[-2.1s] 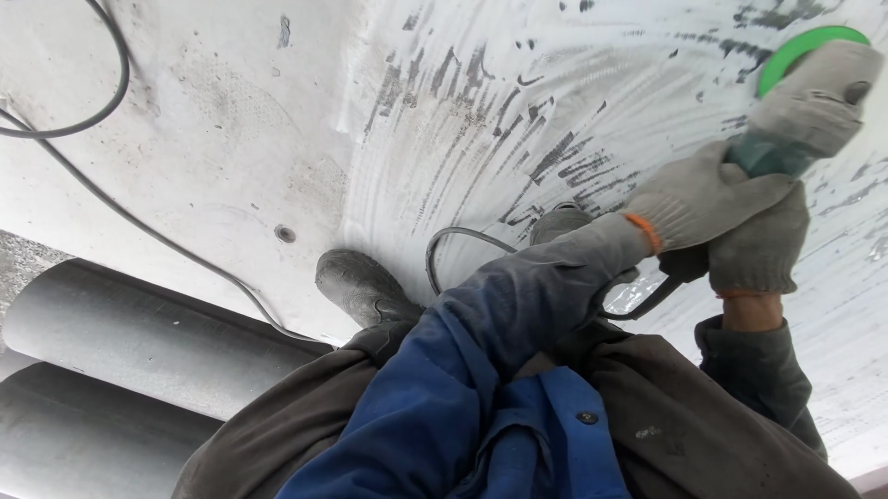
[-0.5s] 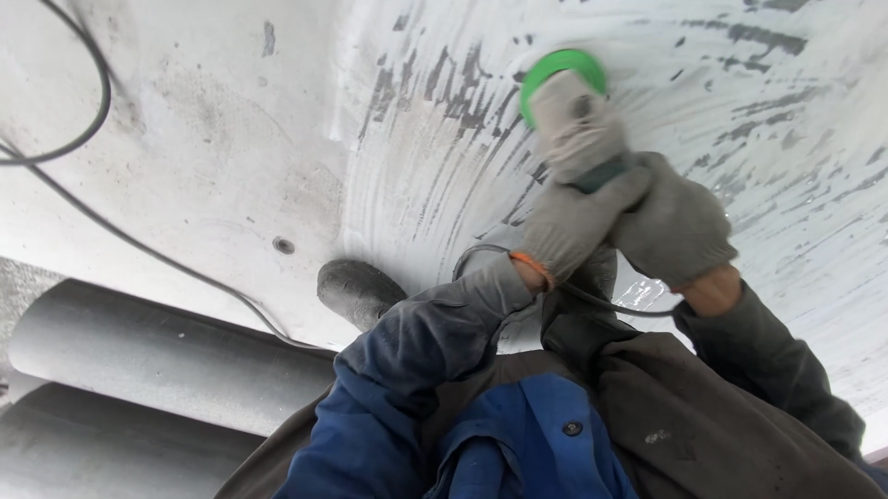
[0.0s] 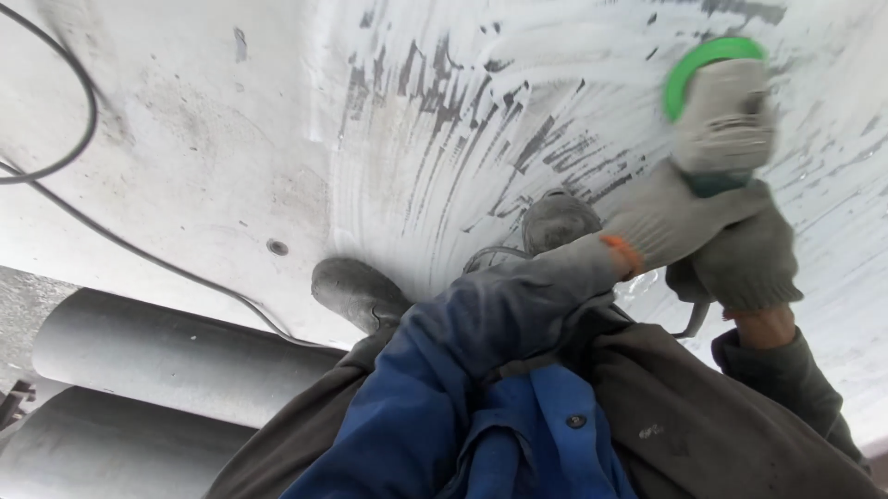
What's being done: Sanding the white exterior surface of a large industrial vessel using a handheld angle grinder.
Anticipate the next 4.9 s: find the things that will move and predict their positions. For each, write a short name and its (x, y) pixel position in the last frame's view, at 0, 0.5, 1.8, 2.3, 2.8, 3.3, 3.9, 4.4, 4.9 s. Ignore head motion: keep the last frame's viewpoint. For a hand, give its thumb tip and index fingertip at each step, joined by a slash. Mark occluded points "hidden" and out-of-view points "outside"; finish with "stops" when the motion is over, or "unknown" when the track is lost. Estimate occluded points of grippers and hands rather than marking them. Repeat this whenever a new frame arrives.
angle grinder with green disc: (719, 146) (739, 165) (709, 143) (614, 62) (612, 37) (738, 108) (708, 114) (707, 88) (713, 99)
left hand: (756, 202)/(711, 196) (774, 213)/(742, 207) (745, 184)/(710, 182) (667, 103)/(634, 108) (661, 77)/(640, 75) (755, 164)/(727, 148) (742, 154)/(714, 145) (734, 121)/(706, 103) (734, 144)/(715, 107)
right hand: (674, 208)/(701, 194) (700, 222)/(726, 216) (674, 198)/(701, 189) (613, 138)/(658, 121) (614, 106)/(661, 93) (687, 180)/(723, 176) (686, 185)/(730, 161) (697, 168)/(731, 143) (693, 177)/(735, 151)

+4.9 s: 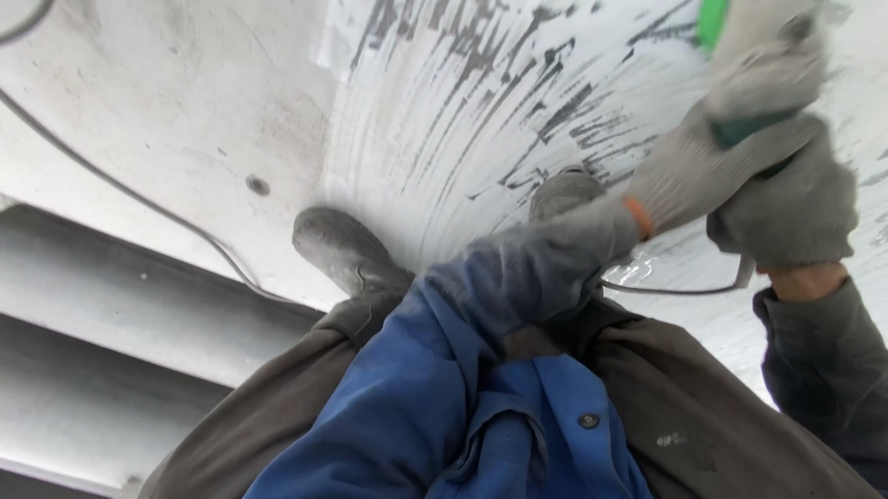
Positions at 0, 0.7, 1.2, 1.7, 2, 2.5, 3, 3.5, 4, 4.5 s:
angle grinder with green disc: (760, 97) (707, 122) (765, 170) (744, 160) (781, 138) outside (855, 107) (694, 106) outside outside
left hand: (778, 146)/(757, 107) (746, 163)/(732, 136) (785, 224)/(754, 192) (782, 213)/(746, 188) (787, 195)/(751, 170) (732, 164)/(720, 119) outside outside outside (113, 200)/(77, 168)
right hand: (719, 176)/(768, 155) (687, 181)/(742, 157) (715, 222)/(756, 218) (710, 211)/(747, 218) (715, 191)/(755, 194) outside (797, 150)/(846, 144) (689, 151)/(743, 130) outside (490, 77)/(552, 30)

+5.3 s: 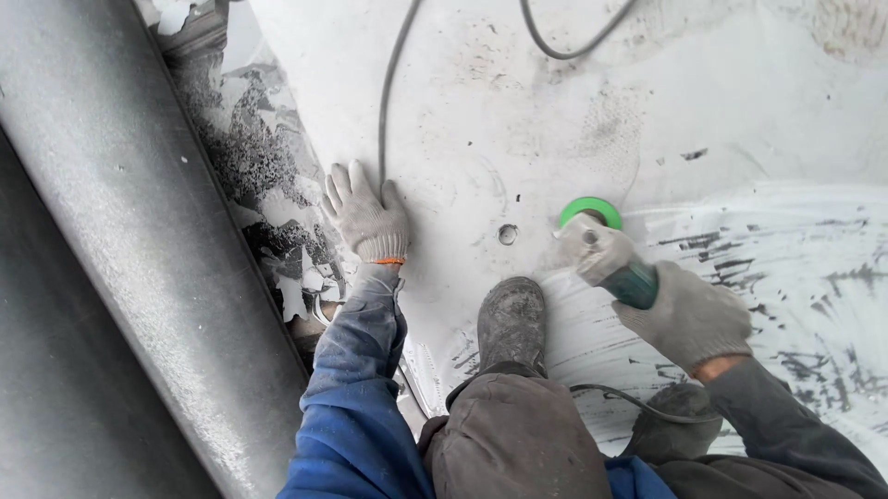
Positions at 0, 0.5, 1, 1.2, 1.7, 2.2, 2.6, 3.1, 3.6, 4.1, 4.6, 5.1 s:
angle grinder with green disc: (615, 266) (598, 79) outside outside outside outside outside outside outside outside outside outside
black power cable: (383, 139) (495, 222) (545, 298) (538, 289) (595, 289) (605, 244) (610, 224) (607, 221) (605, 215) (610, 210) stops
left hand: (387, 182)/(352, 160) (490, 223)/(494, 229) (529, 280)/(536, 301) (497, 273)/(512, 286) (486, 287)/(509, 289) (491, 272)/(515, 276) (489, 267)/(512, 269) stops

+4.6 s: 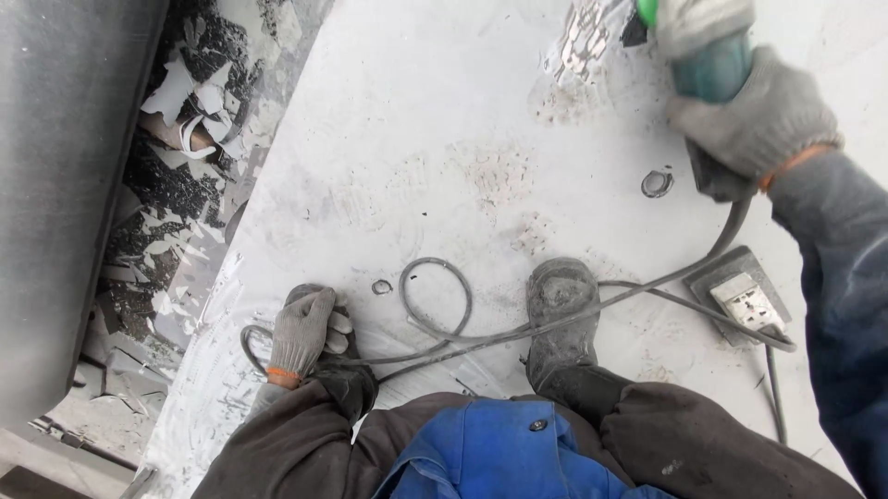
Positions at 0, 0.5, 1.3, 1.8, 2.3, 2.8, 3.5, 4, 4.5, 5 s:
angle grinder with green disc: (709, 55) (708, 62) (688, 46) (691, 89) (632, 97) (654, 58) (638, 32) (351, 165) (329, 151) (408, 32)
black power cable: (433, 349) (432, 350) (428, 350) (429, 353) (433, 344) (428, 339) (467, 338) (483, 344) stops
left hand: (329, 291)/(343, 303) (327, 291)/(342, 306) (323, 290)/(340, 303) (323, 289)/(339, 303) (326, 283)/(343, 299) (332, 296)/(337, 293) (363, 320)/(371, 297) (268, 314)/(242, 317) (273, 311)/(248, 311) (275, 312)/(250, 310)
right hand: (683, 91)/(725, 85) (673, 123)/(738, 90) (650, 76)/(701, 75) (655, 148)/(723, 117) (626, 155)/(684, 120) (585, 41)/(628, 14) (529, 48)/outside (382, 201)/(389, 152) (345, 188)/(362, 141) (392, 64)/(428, 31)

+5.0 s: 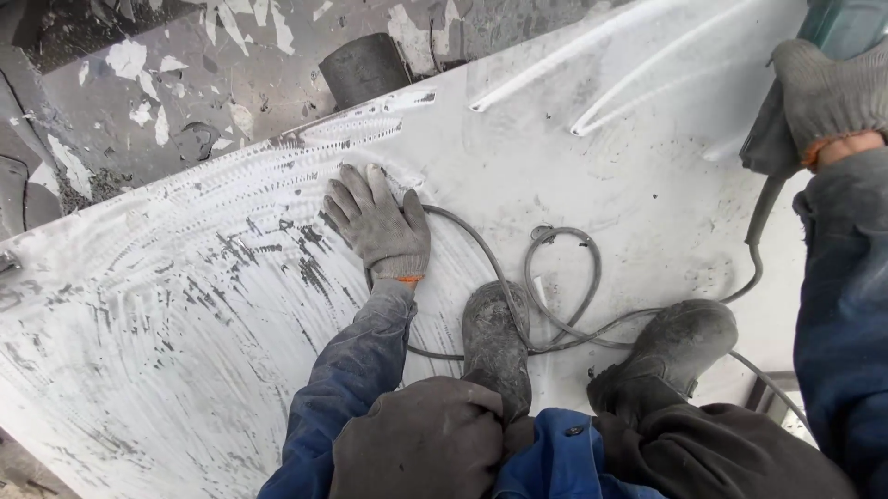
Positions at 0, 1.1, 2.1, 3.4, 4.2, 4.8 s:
angle grinder with green disc: (826, 35) (470, 122) (630, 61) outside outside outside
right hand: (779, 48)/(828, 49) (488, 161)/(522, 121) (590, 98)/(642, 89) outside outside outside

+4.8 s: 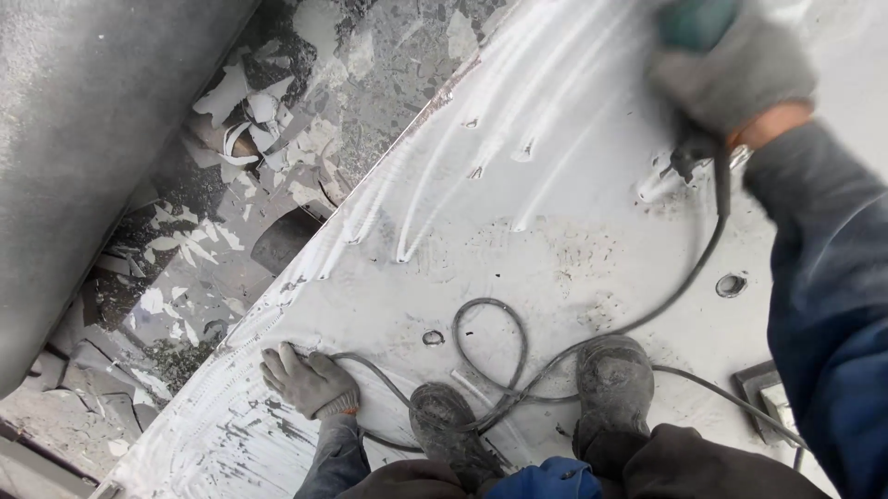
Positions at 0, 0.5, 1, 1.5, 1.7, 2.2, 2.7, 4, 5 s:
angle grinder with green disc: (697, 21) (516, 163) (603, 48) (758, 11) (612, 26) (735, 33) outside (766, 30) (651, 89)
left hand: (312, 352)/(280, 343) (312, 351)/(281, 344) (312, 350)/(281, 344) (316, 352)/(285, 346) (313, 359)/(278, 350) (376, 356)/(325, 357) (377, 353)/(324, 355) (377, 361)/(325, 362) (378, 354)/(328, 354)
right hand: (652, 79)/(698, 49) (549, 196)/(574, 152) (602, 107)/(649, 64) (650, 21)/outside (623, 73)/(671, 30) (599, 67)/(627, 38) (647, 6)/(662, 37) (656, 28)/(678, 36) unknown

